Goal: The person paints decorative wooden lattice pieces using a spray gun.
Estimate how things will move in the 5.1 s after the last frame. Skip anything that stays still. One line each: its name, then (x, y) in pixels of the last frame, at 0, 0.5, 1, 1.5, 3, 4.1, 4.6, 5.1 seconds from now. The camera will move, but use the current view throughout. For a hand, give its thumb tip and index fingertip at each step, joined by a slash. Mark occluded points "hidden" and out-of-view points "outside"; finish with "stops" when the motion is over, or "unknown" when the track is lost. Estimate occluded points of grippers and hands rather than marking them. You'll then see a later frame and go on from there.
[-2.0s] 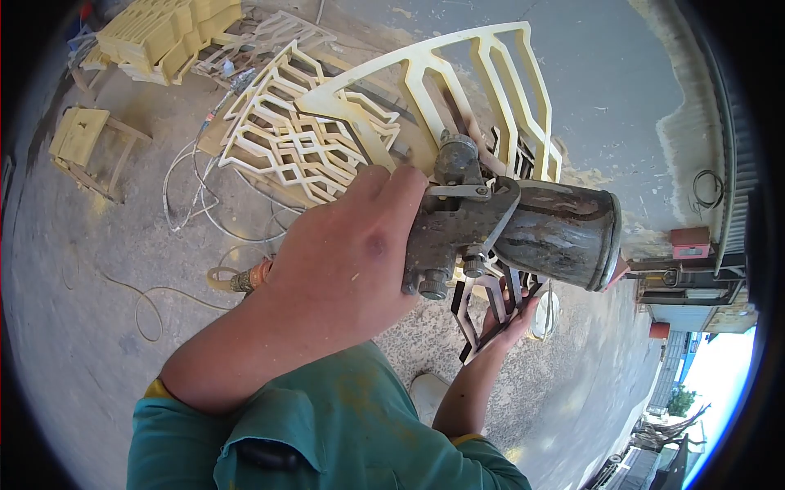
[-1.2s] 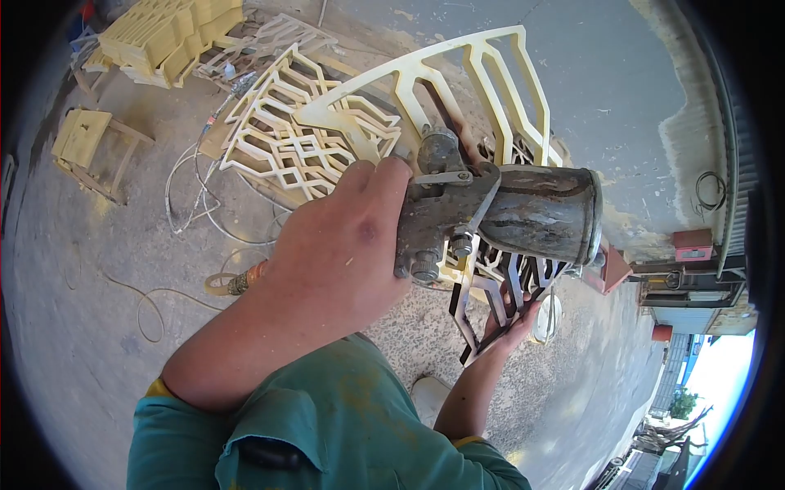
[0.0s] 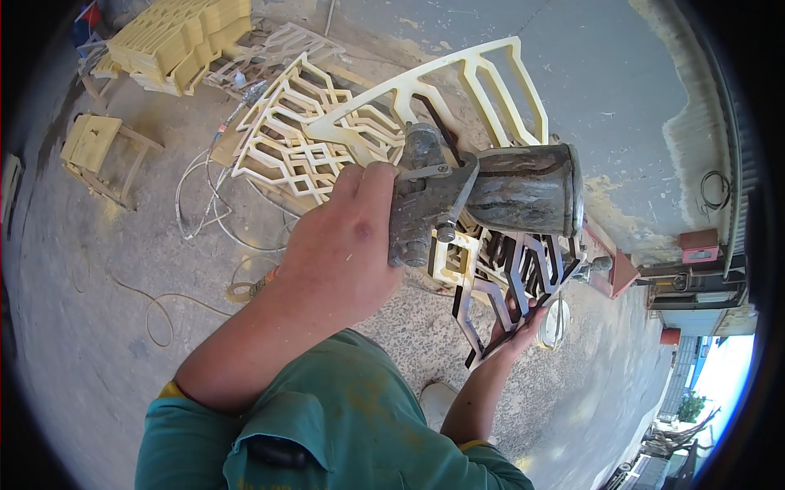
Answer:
metal spray gun with paint cup: (460, 196) (382, 186) (356, 319) (319, 232) (315, 183) (317, 177) (296, 181) (290, 182)
partly painted cream and brown lattice panel: (472, 153) (477, 222) (440, 200) (372, 131) (331, 144) (342, 162) (370, 183) (384, 185)
left hand: (384, 247)/(384, 178) (308, 233)/(302, 200) (301, 323)/(312, 288) (273, 233)/(293, 202) (275, 189)/(293, 175) (278, 191)/(295, 178) (270, 196)/(284, 180) (265, 201)/(277, 186)
right hand: (551, 310)/(534, 304) (555, 313)/(541, 306) (492, 240)/(482, 246) (435, 152)/(441, 152) (408, 121)/(411, 128) (426, 145)/(434, 145) (464, 144)/(461, 144) (471, 128)/(468, 136)

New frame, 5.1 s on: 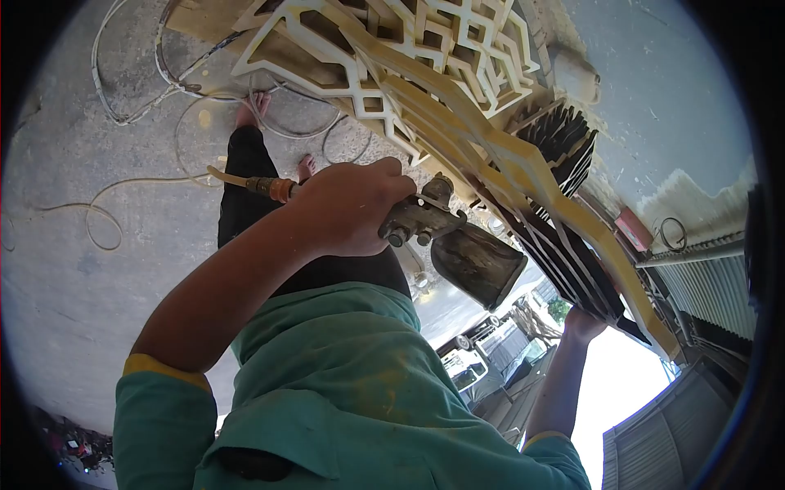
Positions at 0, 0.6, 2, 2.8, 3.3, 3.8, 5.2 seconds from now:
metal spray gun with paint cup: (448, 236) (450, 234) (394, 229) (400, 221) (424, 230) (421, 230) (426, 242)
partly painted cream and brown lattice panel: (497, 165) (505, 170) (514, 133) (522, 126) (529, 134) (524, 130) (515, 132)
left hand: (379, 233)/(402, 201) (387, 235)/(409, 203) (349, 237)/(354, 204) (357, 235)/(360, 201) (379, 240)/(381, 210) (375, 236)/(374, 210) (384, 233)/(383, 218)
right hand: (617, 298)/(611, 271) (615, 302)/(610, 277) (628, 297)/(628, 276) (632, 304)/(636, 277) (630, 303)/(632, 280) (628, 301)/(629, 284) (626, 303)/(623, 278)

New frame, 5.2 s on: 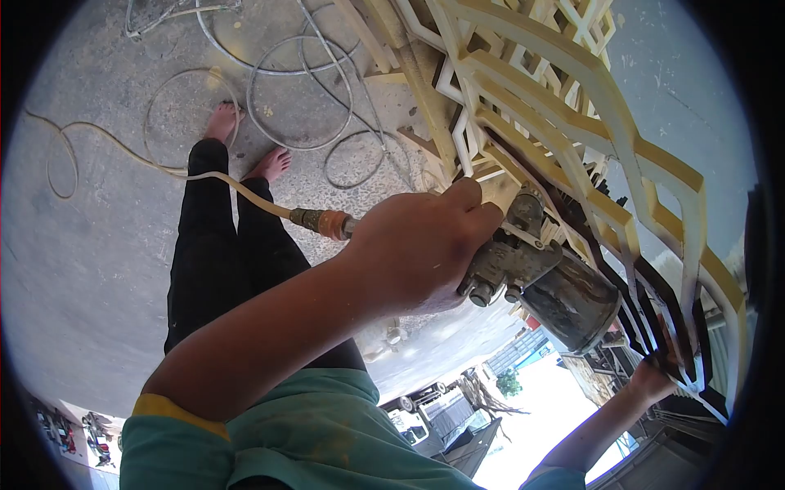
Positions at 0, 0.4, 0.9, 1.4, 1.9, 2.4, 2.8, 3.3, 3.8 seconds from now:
metal spray gun with paint cup: (534, 272) (503, 241) (502, 275) (495, 253) (489, 232) (509, 267) (514, 268) (532, 275) (525, 270)
left hand: (462, 250)/(468, 224) (415, 251)/(442, 197) (408, 270)/(450, 214) (415, 255)/(443, 211) (414, 232)/(439, 190) (440, 251)/(464, 217) (447, 250)/(471, 220) (466, 259)/(491, 226) (463, 257)/(483, 223)

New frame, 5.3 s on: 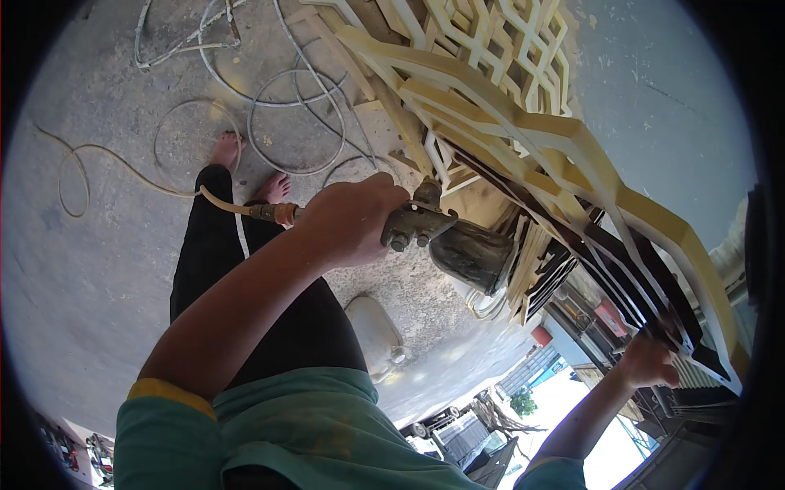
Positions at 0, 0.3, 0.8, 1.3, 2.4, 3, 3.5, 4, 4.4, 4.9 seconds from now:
metal spray gun with paint cup: (442, 235) (409, 330) (422, 387) (563, 174) (525, 166) (541, 153) (548, 182) (630, 181) (714, 133) (710, 88)
partly painted cream and brown lattice panel: (552, 178) (584, 226) (693, 316) (736, 180) (744, 255) (715, 236) (710, 216) (713, 110) hidden hidden
left hand: (376, 240)/(399, 205) (328, 343)/(344, 301) (321, 432)/(350, 407) (519, 138)/(548, 86) (493, 126)/(508, 103) (510, 120)/(523, 92) (505, 150)/(532, 121) (590, 138)/(629, 76) unknown
right hand: (670, 385)/(680, 330) (652, 354)/(653, 313) (736, 347)/(721, 317) unknown

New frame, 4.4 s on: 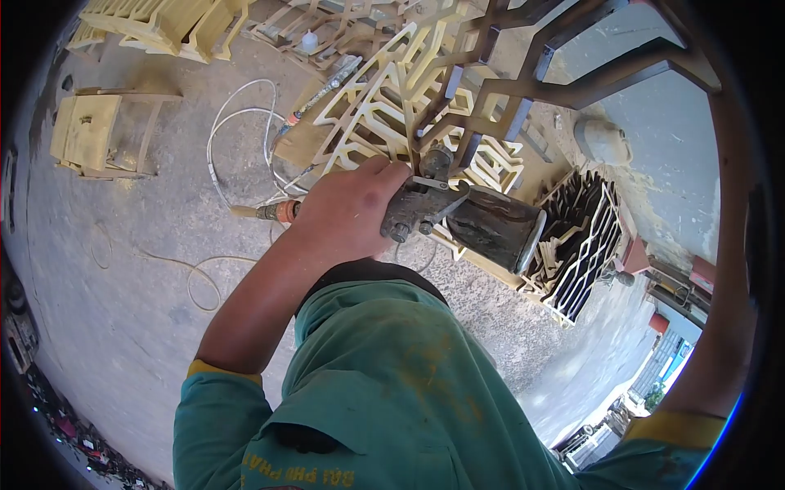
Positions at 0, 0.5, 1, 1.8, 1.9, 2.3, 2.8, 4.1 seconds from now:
metal spray gun with paint cup: (454, 211) (412, 214) (419, 194) (431, 198) (437, 197) (428, 201) (400, 218) (435, 197)
partly painted cream and brown lattice panel: (509, 73) (493, 50) (486, 49) (490, 62) (490, 61) (490, 60) (478, 58) (482, 52)
left hand: (382, 226)/(398, 179) (350, 234)/(359, 188) (353, 219)/(360, 176) (366, 225)/(375, 176) (373, 224)/(378, 173) (370, 232)/(370, 178) (345, 239)/(353, 199) (363, 214)/(388, 155)

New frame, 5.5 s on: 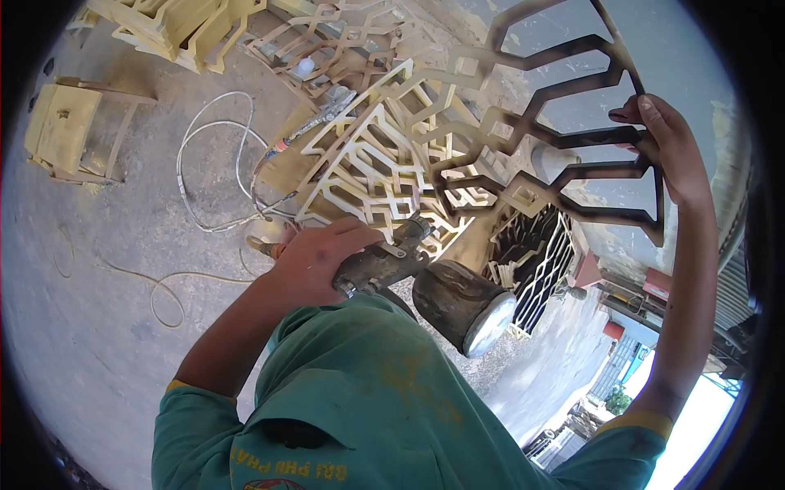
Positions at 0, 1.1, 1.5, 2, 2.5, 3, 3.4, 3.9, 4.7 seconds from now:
metal spray gun with paint cup: (417, 279) (535, 349) (545, 364) (542, 354) (477, 338) (463, 285) (473, 278) (475, 283) (461, 282)
partly painted cream and brown lattice panel: (515, 122) (605, 247) (610, 250) (598, 242) (550, 220) (500, 201) (506, 204) (505, 203) (495, 200)
left hand: (363, 292)/(382, 238) (481, 335)/(517, 289) (498, 350)/(534, 305) (486, 339)/(528, 298) (426, 325)/(454, 292) (423, 291)/(437, 251) (433, 282)/(448, 245) (436, 285)/(451, 249) (421, 269)/(439, 248)
right hand: (644, 94)/(626, 107) (648, 357)/(650, 341) (645, 359)/(649, 343) (643, 358)/(646, 339) (632, 308)/(623, 293) (574, 259)/(571, 250) (573, 258)/(568, 248) (572, 259)/(567, 248) (585, 264)/(571, 245)

